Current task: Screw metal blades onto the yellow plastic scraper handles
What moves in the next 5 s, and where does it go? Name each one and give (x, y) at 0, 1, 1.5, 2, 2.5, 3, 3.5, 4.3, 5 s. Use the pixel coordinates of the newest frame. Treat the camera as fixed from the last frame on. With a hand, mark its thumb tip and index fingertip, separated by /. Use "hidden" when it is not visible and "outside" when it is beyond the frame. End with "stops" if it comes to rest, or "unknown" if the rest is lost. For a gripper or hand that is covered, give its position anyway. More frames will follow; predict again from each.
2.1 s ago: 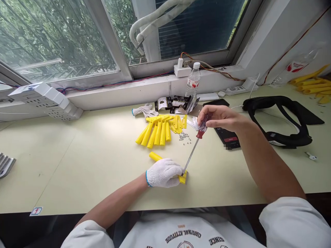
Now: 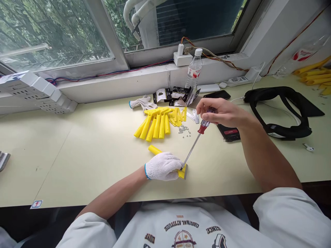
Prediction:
red and clear handled screwdriver: (199, 135) (202, 135) (201, 134) (198, 134) (198, 134) (198, 135) (198, 135) (197, 136) (214, 128)
left hand: (180, 174)/(183, 169) (180, 173)/(182, 168) (179, 173)/(181, 167) (179, 173)/(179, 167) (178, 173)/(179, 169) (178, 173)/(179, 168) (178, 175)/(179, 169) (178, 176)/(178, 171) (174, 166)/(176, 163)
right hand: (201, 118)/(201, 117) (211, 123)/(209, 117) (207, 121)/(209, 115) (204, 121)/(205, 115) (204, 122)/(203, 117) (203, 122)/(204, 117) (203, 122)/(204, 118) (203, 125)/(201, 120) (194, 109)/(202, 113)

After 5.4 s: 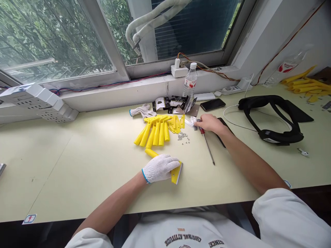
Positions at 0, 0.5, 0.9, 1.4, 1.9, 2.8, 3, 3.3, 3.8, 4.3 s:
yellow scraper with metal blade: (164, 164) (161, 160) (164, 163) (163, 162) (163, 168) (162, 171) (162, 170) (160, 169) (153, 163) (154, 167)
left hand: (171, 168)/(178, 167) (173, 161)/(174, 159) (170, 151)/(170, 156) (170, 152)/(173, 156) (174, 160)/(173, 162) (176, 159)/(174, 161) (176, 158)/(175, 161) (171, 157)/(172, 160) (162, 156)/(158, 163) (167, 168)/(165, 167)
right hand: (195, 124)/(202, 126) (185, 144)/(184, 145) (182, 143)/(183, 146) (181, 143)/(181, 146) (175, 153)/(175, 155) (172, 156)/(173, 151) (173, 154)/(172, 151) (185, 136)/(183, 137) stops

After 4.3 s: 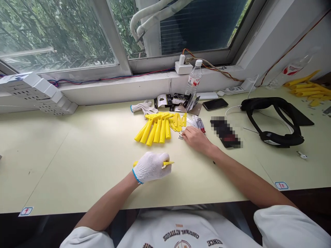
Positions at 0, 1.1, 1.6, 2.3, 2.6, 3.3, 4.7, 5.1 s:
yellow scraper with metal blade: (154, 164) (162, 168) (161, 167) (163, 168) stops
left hand: (167, 165)/(165, 164) (168, 168)/(168, 169) (168, 169)/(168, 167) (169, 171)/(169, 170) (169, 171)/(170, 169) (170, 170)/(174, 169) (172, 170)/(173, 169) (173, 171)/(171, 169)
right hand: (184, 135)/(183, 137) (181, 145)/(181, 147) (178, 166)/(179, 169) (176, 169)/(180, 171) (176, 169)/(179, 170) stops

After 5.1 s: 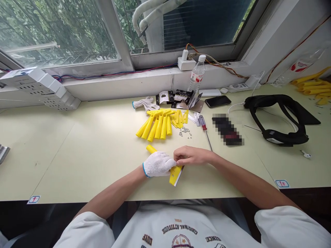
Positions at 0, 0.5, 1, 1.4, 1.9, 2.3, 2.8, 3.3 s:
red and clear handled screwdriver: (206, 134) (206, 134) (206, 134) (206, 134) (206, 134) (207, 135) (208, 120) (194, 128)
right hand: (176, 165)/(179, 165) (177, 166)/(179, 165) (176, 165)/(179, 166) (176, 165)/(179, 164) (185, 133)/(189, 135) (200, 124)/(205, 119) (214, 103)/(215, 99) (198, 116)/(201, 109)

